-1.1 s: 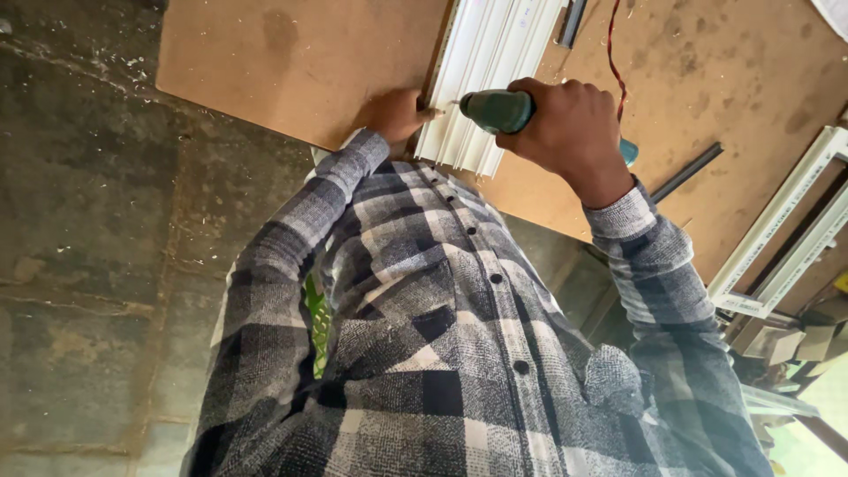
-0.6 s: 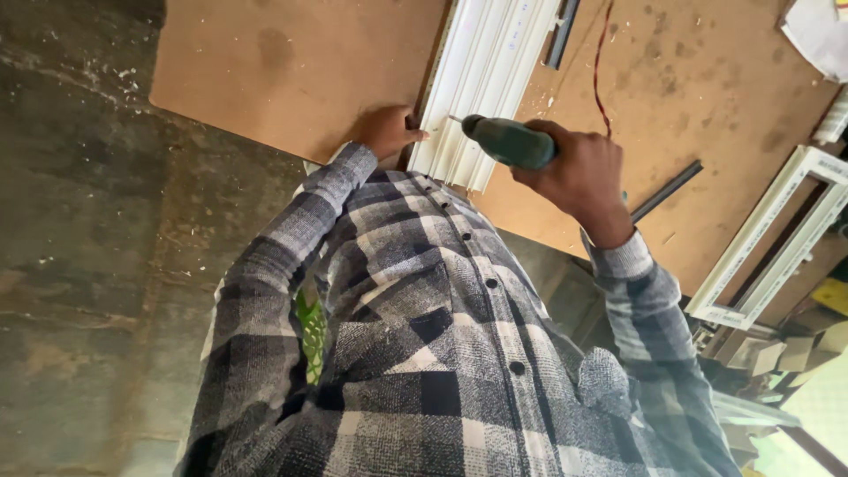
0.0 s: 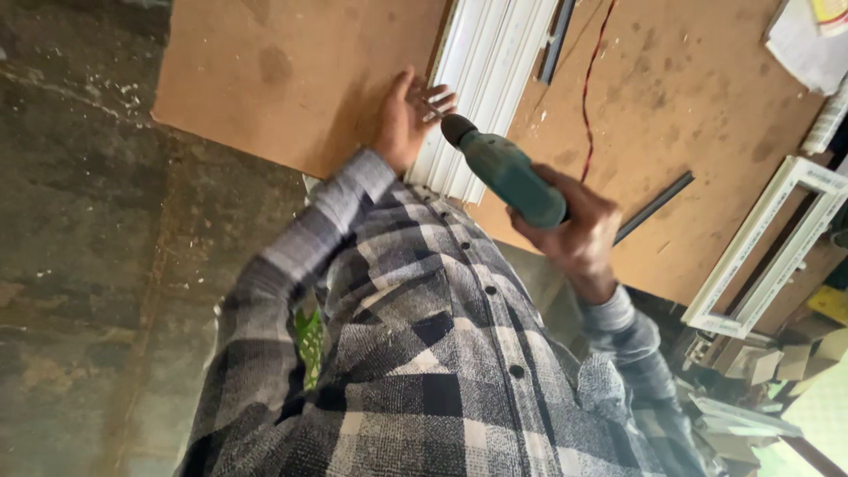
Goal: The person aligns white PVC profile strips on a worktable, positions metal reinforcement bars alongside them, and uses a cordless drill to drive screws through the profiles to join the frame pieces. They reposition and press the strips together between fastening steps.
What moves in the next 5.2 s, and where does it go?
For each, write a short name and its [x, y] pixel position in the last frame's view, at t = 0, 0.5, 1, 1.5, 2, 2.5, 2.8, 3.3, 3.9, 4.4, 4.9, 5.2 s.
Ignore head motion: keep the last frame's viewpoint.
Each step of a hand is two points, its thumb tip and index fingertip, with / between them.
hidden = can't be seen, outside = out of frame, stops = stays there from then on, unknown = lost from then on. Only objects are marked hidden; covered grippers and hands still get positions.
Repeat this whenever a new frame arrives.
teal electric drill: [510, 176] [468, 172] [486, 168] [510, 147] [499, 125] [500, 130] [500, 131] [494, 133] [498, 135] [496, 138] [504, 138] [502, 142]
left hand: [405, 72]/[423, 83] [437, 63]/[437, 72] [463, 100]/[463, 119] [466, 158]/[482, 127] [464, 149]/[478, 126] [465, 158]/[479, 132] [467, 160]/[479, 134] [432, 148]/[442, 121] [437, 138]/[433, 133] [437, 140]/[433, 134] stops
right hand: [517, 206]/[541, 166] [471, 217]/[499, 179] [492, 194]/[497, 165] [516, 169]/[521, 133] [497, 146]/[508, 113] [502, 150]/[509, 118] [502, 152]/[510, 119] [501, 152]/[508, 118] [505, 154]/[512, 120] [506, 155]/[510, 124] [513, 156]/[519, 119] [511, 160]/[516, 124]

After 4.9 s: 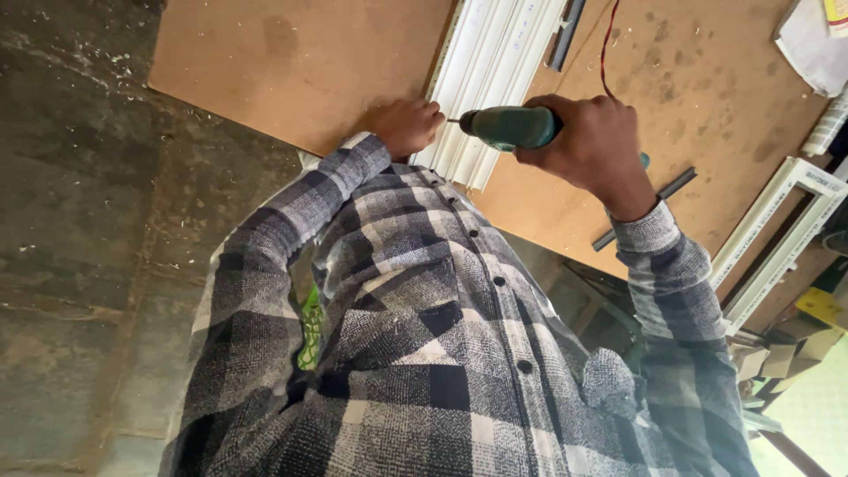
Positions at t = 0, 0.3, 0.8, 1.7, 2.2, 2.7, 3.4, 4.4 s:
teal electric drill: [513, 127] [511, 132] [507, 134] [501, 134] [479, 135] [468, 134] [476, 136] [478, 133]
left hand: [433, 131]/[433, 121] [435, 130]/[434, 122] [435, 130]/[431, 125] [437, 131]/[431, 125] [472, 89]/[488, 90] [495, 82]/[503, 115] [507, 85]/[510, 119] [509, 82]/[515, 116]
right hand: [521, 146]/[529, 108] [519, 151]/[527, 113] [514, 154]/[522, 114] [509, 153]/[515, 119] [482, 157]/[489, 123] [472, 156]/[484, 126] [478, 152]/[493, 123] [479, 152]/[493, 122]

